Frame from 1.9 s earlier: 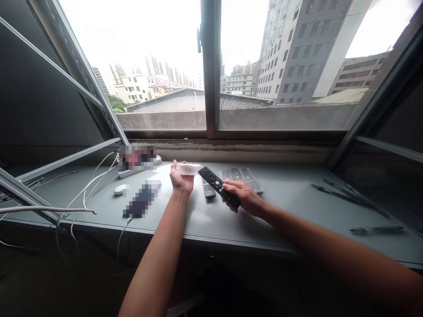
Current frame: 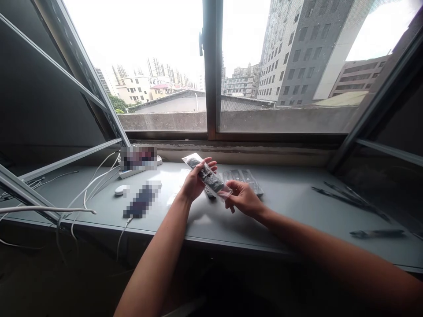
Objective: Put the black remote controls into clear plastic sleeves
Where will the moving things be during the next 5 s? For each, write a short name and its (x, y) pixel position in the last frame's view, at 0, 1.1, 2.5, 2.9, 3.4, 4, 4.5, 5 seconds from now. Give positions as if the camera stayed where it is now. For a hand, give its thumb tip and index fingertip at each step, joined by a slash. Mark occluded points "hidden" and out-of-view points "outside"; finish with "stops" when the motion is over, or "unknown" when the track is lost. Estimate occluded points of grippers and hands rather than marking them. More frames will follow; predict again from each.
black remote control with round silver button: (207, 176) (214, 181) (219, 172) (218, 174) (220, 181) (224, 186) stops
clear plastic sleeve: (207, 176) (216, 182) (221, 172) (218, 172) (219, 181) (224, 185) stops
clear plastic sleeve: (178, 183) (178, 183) (178, 183) (178, 183) (178, 183) (178, 183) (181, 187) (206, 164)
left hand: (206, 162)/(211, 160) (209, 164)/(209, 162) (220, 174)/(226, 172) (222, 177)/(224, 170) (209, 165)/(203, 154) (203, 171)/(201, 169) (197, 179)/(193, 177) (203, 167)/(204, 167)
right hand: (218, 194)/(222, 193) (226, 185)/(214, 193) (228, 181)/(225, 178) (222, 188)/(223, 168) (225, 185)/(219, 184) (221, 194)/(217, 190) stops

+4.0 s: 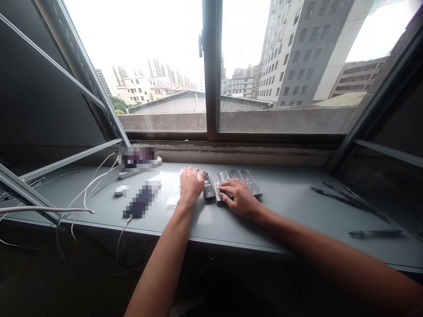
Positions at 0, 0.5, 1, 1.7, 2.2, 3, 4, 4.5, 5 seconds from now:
clear plastic sleeve: (178, 187) (181, 187) (204, 164) (210, 175) (204, 167) (199, 165) (197, 163) stops
left hand: (203, 172)/(201, 169) (197, 179)/(192, 177) (203, 167)/(204, 167) (205, 161)/(209, 164) (214, 168)/(215, 170) (210, 165)/(211, 167) (210, 166)/(210, 167) (213, 167)/(213, 168) (208, 164)/(209, 164)
right hand: (220, 194)/(216, 190) (220, 194)/(216, 190) (221, 194)/(217, 189) (224, 184)/(227, 174) (229, 178)/(230, 171) (224, 186)/(217, 178) (222, 188)/(216, 179) (222, 189)/(216, 182) (220, 193)/(214, 179)

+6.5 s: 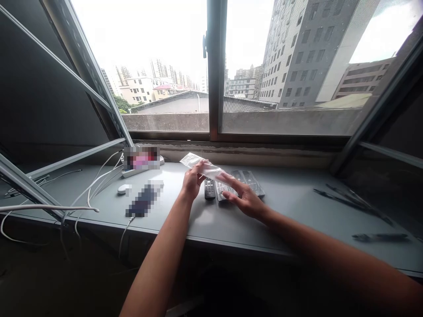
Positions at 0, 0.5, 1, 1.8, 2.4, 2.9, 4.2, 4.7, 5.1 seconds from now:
black remote control with light buttons: (210, 188) (210, 188) (210, 188) (210, 188) (210, 188) (210, 188) (220, 172) (230, 177) (225, 179)
clear plastic sleeve: (204, 166) (209, 168) (207, 173) (203, 175) (196, 166) (194, 165) (194, 166) (198, 168) (198, 168)
left hand: (203, 161)/(207, 161) (203, 161)/(208, 162) (190, 161)/(200, 160) (183, 164)/(186, 164) (213, 165)/(217, 169) (184, 159)/(186, 161) (184, 159)/(184, 161) (188, 160)/(188, 162) (188, 159)/(188, 162)
right hand: (223, 194)/(219, 172) (223, 194)/(216, 178) (222, 195)/(215, 183) (222, 198)/(215, 181) (229, 186)/(216, 170) (214, 203)/(206, 192) (226, 175)/(227, 168) (232, 175)/(222, 176) (229, 179)/(225, 178)

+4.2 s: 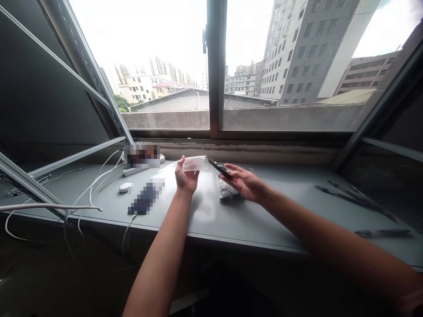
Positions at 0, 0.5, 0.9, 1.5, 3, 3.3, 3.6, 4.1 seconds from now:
black remote control with light buttons: (221, 169) (231, 174) (226, 177) (230, 177) (220, 189) (217, 186) (216, 185) (212, 173)
clear plastic sleeve: (195, 164) (199, 165) (199, 166) (197, 165) (202, 165) (202, 162) stops
left hand: (184, 157)/(185, 159) (189, 158)/(189, 160) (189, 157)/(189, 160) (187, 157)/(188, 160) (213, 166)/(216, 164) (213, 168)/(217, 166) (213, 171)/(218, 169) (214, 169)/(219, 169)
right hand: (227, 173)/(228, 165) (233, 172)/(223, 174) (230, 176)/(226, 175) (232, 177)/(226, 176) (220, 189)/(215, 188) (220, 189)/(213, 188) (220, 190)/(211, 187) (218, 189)/(216, 196)

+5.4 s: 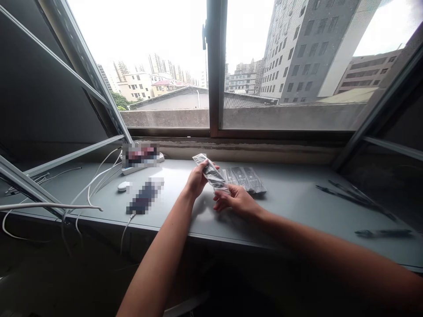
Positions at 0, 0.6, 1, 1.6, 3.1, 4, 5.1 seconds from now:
black remote control with light buttons: (213, 176) (213, 173) (214, 175) (214, 175) (206, 179) (218, 185) (214, 183)
clear plastic sleeve: (212, 175) (213, 175) (214, 178) (214, 176) (206, 178) (218, 185) (214, 183)
long black remote control: (255, 180) (255, 180) (255, 180) (255, 180) (255, 180) (251, 179) (251, 165)
clear plastic sleeve: (256, 180) (256, 180) (256, 180) (256, 180) (256, 180) (251, 179) (251, 164)
left hand: (210, 159)/(214, 164) (212, 159)/(216, 163) (209, 157)/(212, 161) (212, 159)/(211, 167) (211, 171)/(201, 162) (228, 184)/(231, 178) (217, 167)/(221, 170)
right hand: (216, 192)/(216, 196) (216, 188)/(217, 203) (215, 187)/(214, 206) (215, 192)/(212, 204) (231, 173)/(229, 176) (234, 184)/(230, 172) (243, 166)/(245, 169)

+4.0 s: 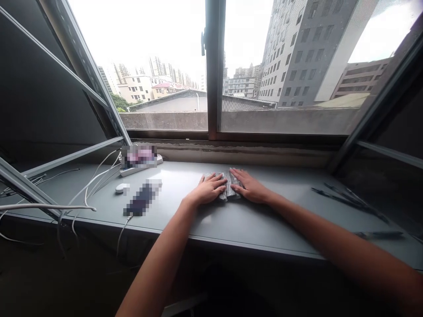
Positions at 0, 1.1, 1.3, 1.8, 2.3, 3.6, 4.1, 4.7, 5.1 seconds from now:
black remote control with light buttons: (215, 187) (211, 185) (209, 185) (205, 187) stops
clear plastic sleeve: (215, 187) (211, 185) (209, 185) (205, 187) stops
long black remote control: (248, 181) (248, 168) (223, 180) (216, 188) (217, 191) (221, 194) (225, 200) (230, 186) (232, 180)
clear plastic sleeve: (248, 181) (247, 167) (222, 179) (217, 190) (217, 191) (212, 179) (188, 169) (196, 179) (196, 180)
left hand: (225, 186)/(229, 180) (215, 170)/(219, 173) (217, 168)/(219, 178) (204, 162)/(207, 168) (207, 161)/(212, 169) (208, 162)/(213, 164) (184, 160)/(187, 158) (196, 169)/(201, 167) (196, 170)/(196, 168)
right hand: (231, 186)/(228, 174) (240, 168)/(243, 172) (218, 177)/(219, 181) (213, 197)/(215, 198) (214, 195)/(214, 197) (213, 194)/(213, 195) (215, 192)/(216, 197) (229, 177)/(218, 177) (231, 174)/(220, 174)

